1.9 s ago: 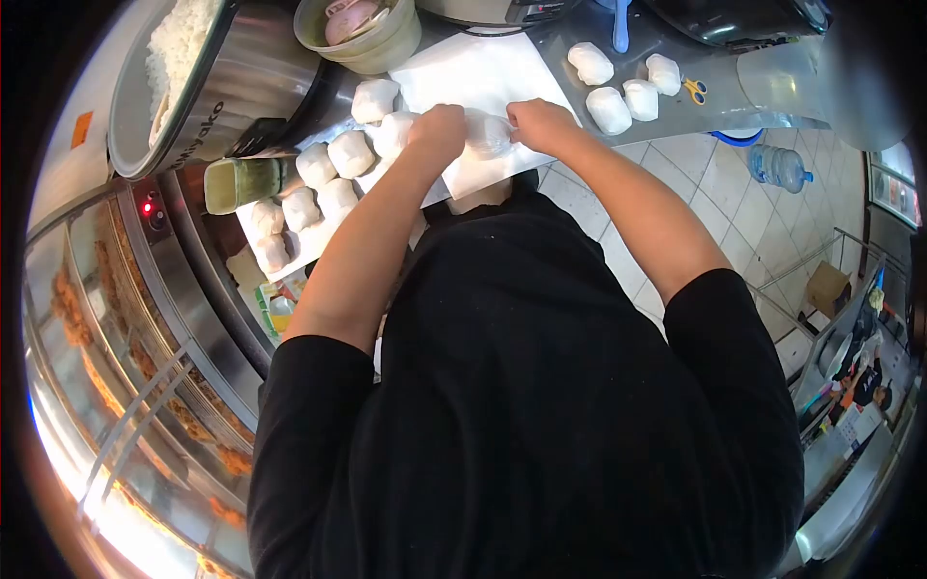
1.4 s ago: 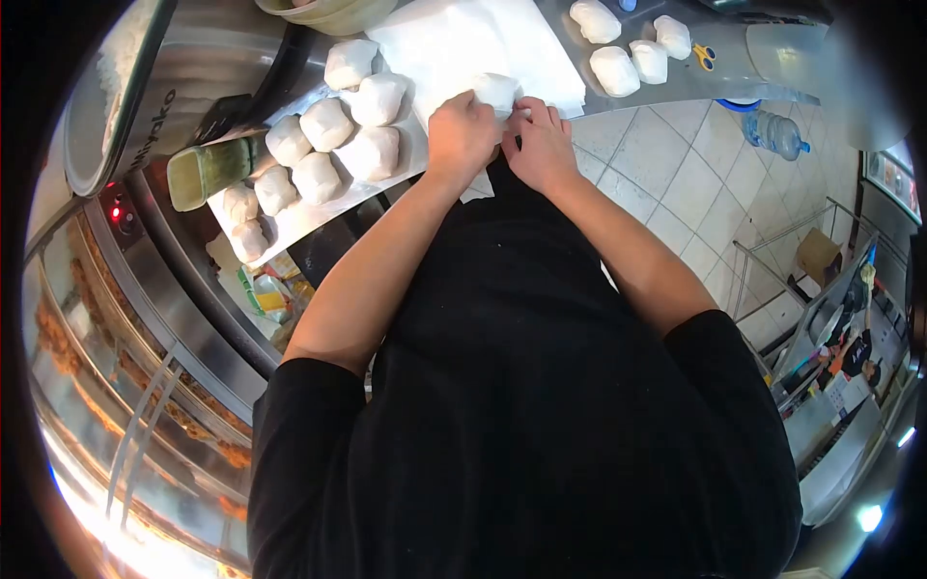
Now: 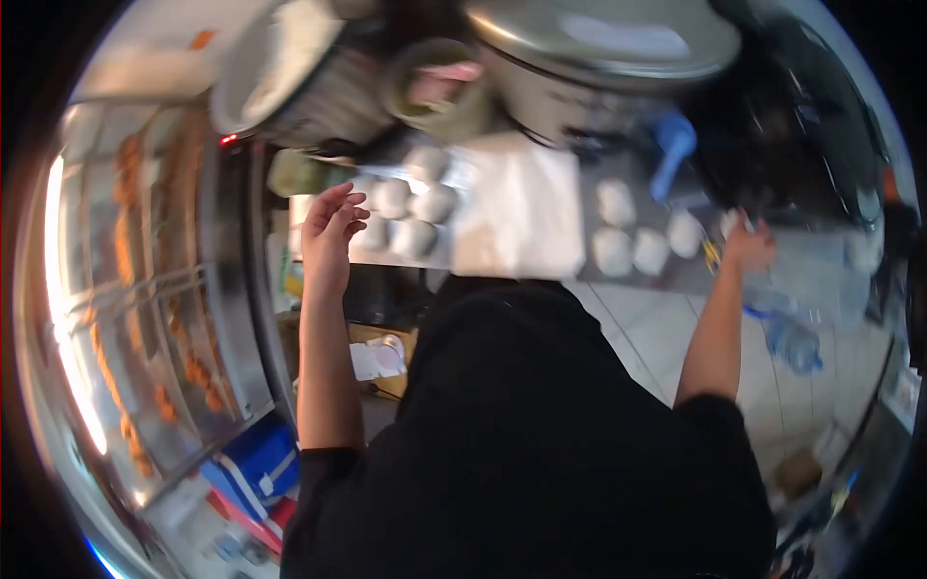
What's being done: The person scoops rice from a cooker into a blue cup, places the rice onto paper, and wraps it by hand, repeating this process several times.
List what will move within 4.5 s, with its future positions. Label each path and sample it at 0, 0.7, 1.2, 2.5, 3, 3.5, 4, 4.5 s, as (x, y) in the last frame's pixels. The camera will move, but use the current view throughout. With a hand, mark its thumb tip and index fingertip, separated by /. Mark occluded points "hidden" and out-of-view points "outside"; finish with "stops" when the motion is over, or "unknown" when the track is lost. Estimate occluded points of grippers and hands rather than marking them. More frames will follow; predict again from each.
blue plastic scoop cup: (672, 145) (652, 228) outside (279, 32) (278, 32) (282, 18) (265, 14) (418, 104)
white rice paddle: hidden (269, 98) (176, 88) (241, 67) (264, 23) (272, 19) (269, 46) (266, 77)
rice ball: hidden hidden hidden (274, 16) (281, 23) (284, 9) (273, 0) (407, 85)
left hand: (348, 206)/(349, 186) (255, 92)/(260, 85) (163, 120)/(175, 115) (201, 101)/(216, 117) (231, 56)/(247, 57) (237, 54)/(258, 61) (236, 69)/(241, 70) (322, 242)/(324, 238)
right hand: (738, 210)/(763, 224) (619, 247)/(636, 244) (290, 7)/outside (240, 67)/(249, 56) (250, 61)/(259, 60) (255, 52)/(266, 39) (235, 55)/(242, 48) (363, 155)/(365, 161)

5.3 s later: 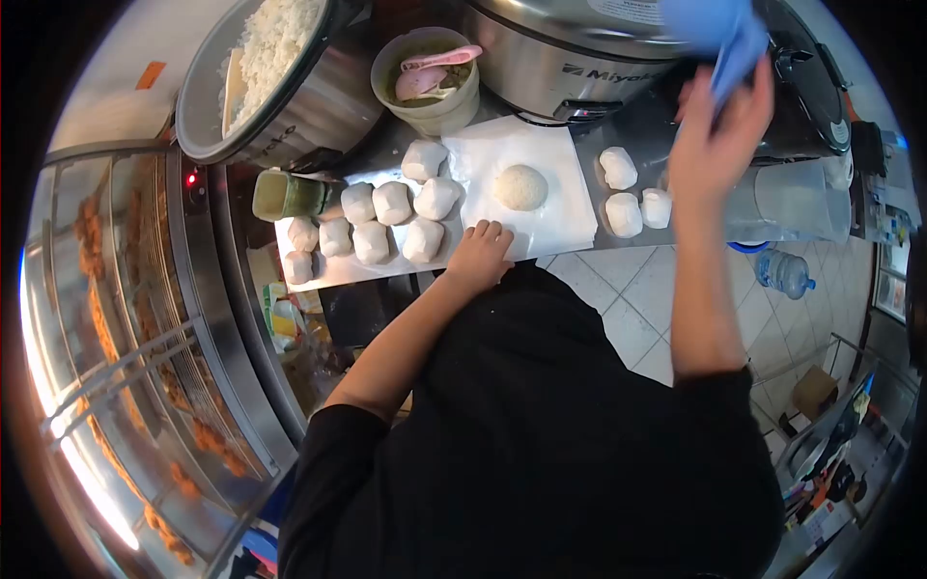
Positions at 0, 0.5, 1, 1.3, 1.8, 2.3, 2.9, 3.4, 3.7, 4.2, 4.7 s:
rice ball: (519, 187) (519, 187) (519, 187) (524, 219) (526, 220) (524, 217) (525, 224) (525, 215) (525, 218) (541, 212) (571, 195)
white wrapping paper sheet: (521, 188) (521, 188) (521, 192) (522, 206) (525, 210) (521, 205) (524, 224) (524, 215) (524, 217) (542, 212) (570, 194)
left hand: (507, 264)/(506, 242) (498, 229)/(499, 229) (495, 249)/(501, 238) (494, 244)/(487, 241) (495, 211)/(476, 200) (492, 185)/(497, 166) (493, 239)/(501, 232) (497, 217)/(490, 205) (501, 222)/(495, 218) (534, 226)/(523, 213) (580, 216)/(541, 191)
right hand: (696, 81)/(754, 61) (576, 173)/(579, 152) (582, 243)/(570, 232) (569, 239)/(575, 238) (565, 207)/(569, 195) (553, 181)/(542, 168) (559, 236)/(556, 233) (553, 220)/(563, 211) (553, 230)/(554, 214) (548, 248)/(555, 226) (600, 215)/(580, 202)

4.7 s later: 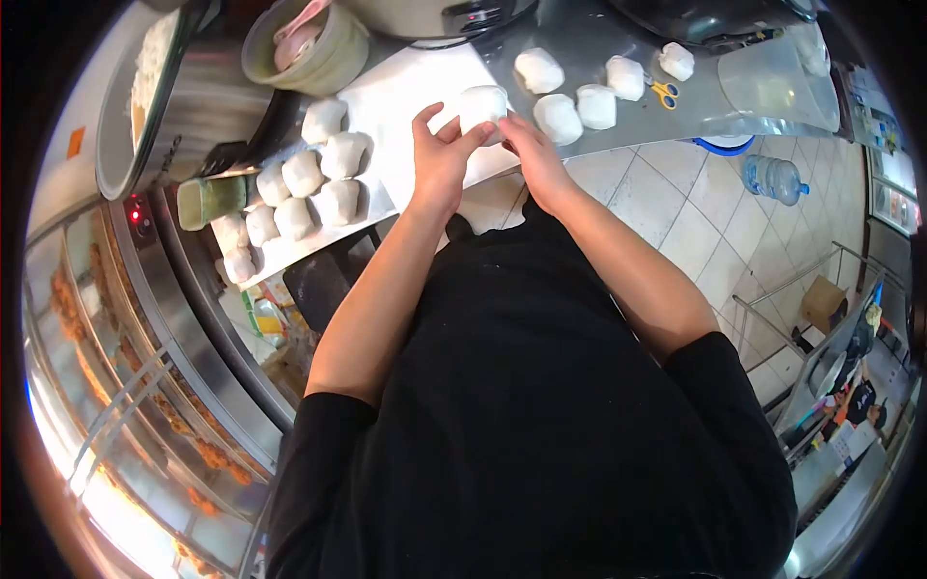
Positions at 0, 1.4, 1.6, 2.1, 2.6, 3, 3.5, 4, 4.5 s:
blue plastic scoop cup: hidden hidden (463, 19) (145, 89) (109, 117) (147, 95) (115, 127) (143, 149) (91, 129)
white rice paddle: (138, 123) (122, 118) (127, 108) (72, 184) (108, 222) (120, 200) (124, 204) (110, 217) (76, 181)
rice ball: (482, 110) (568, 34) stops
white wrapping paper sheet: (482, 110) (568, 34) stops
left hand: (485, 126)/(442, 113) (120, 147)/(122, 141) (129, 147)/(134, 141) (77, 212)/(85, 212) (112, 253)/(120, 246) (120, 225)/(126, 216) (125, 226)/(132, 204) (116, 232)/(122, 220) (80, 208)/(97, 211)

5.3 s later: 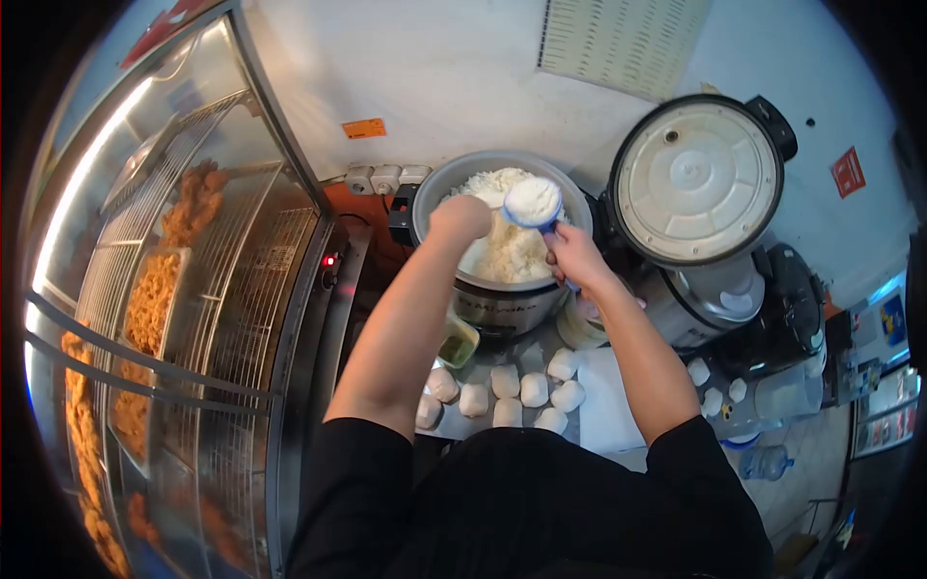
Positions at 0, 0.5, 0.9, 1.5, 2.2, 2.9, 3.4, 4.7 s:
blue plastic scoop cup: (535, 208) (641, 287) (635, 390) (783, 305) hidden hidden hidden hidden
white rice paddle: (490, 200) (469, 239) stops
rice ball: (532, 198) (636, 273) (629, 340) (618, 400) (618, 400) (618, 400) (620, 424) (622, 425)
white wrapping paper sheet: (605, 402) (605, 402) (605, 402) (605, 402) (605, 402) (615, 398) (612, 419) (613, 426)
left hand: (481, 215)/(477, 216) (554, 334)/(558, 328) (598, 447)/(602, 443) (607, 448)/(609, 435) (609, 446)/(608, 442) (608, 436)/(610, 428) (601, 422)/(596, 421) (606, 433)/(609, 430)
right hand: (545, 237)/(538, 238) (651, 321)/(644, 337) (645, 419)/(647, 397) (779, 295)/(792, 274) (640, 455)/(639, 428) (647, 434)/(644, 430) (643, 424)/(644, 424) (638, 438)/(636, 436)

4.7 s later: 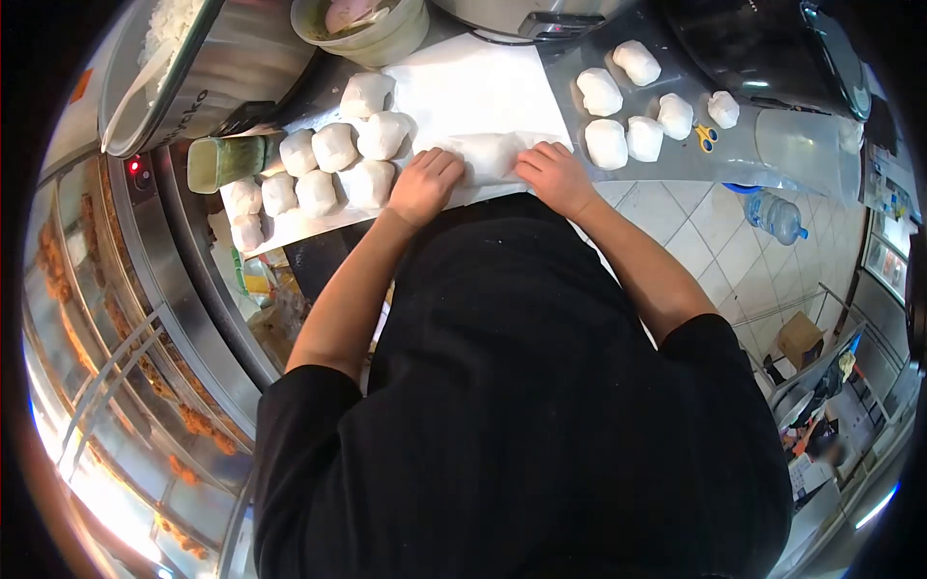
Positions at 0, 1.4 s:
left hand: (456, 177)/(460, 172) (450, 155)/(448, 145)
right hand: (527, 174)/(521, 171) (517, 169)/(517, 147)

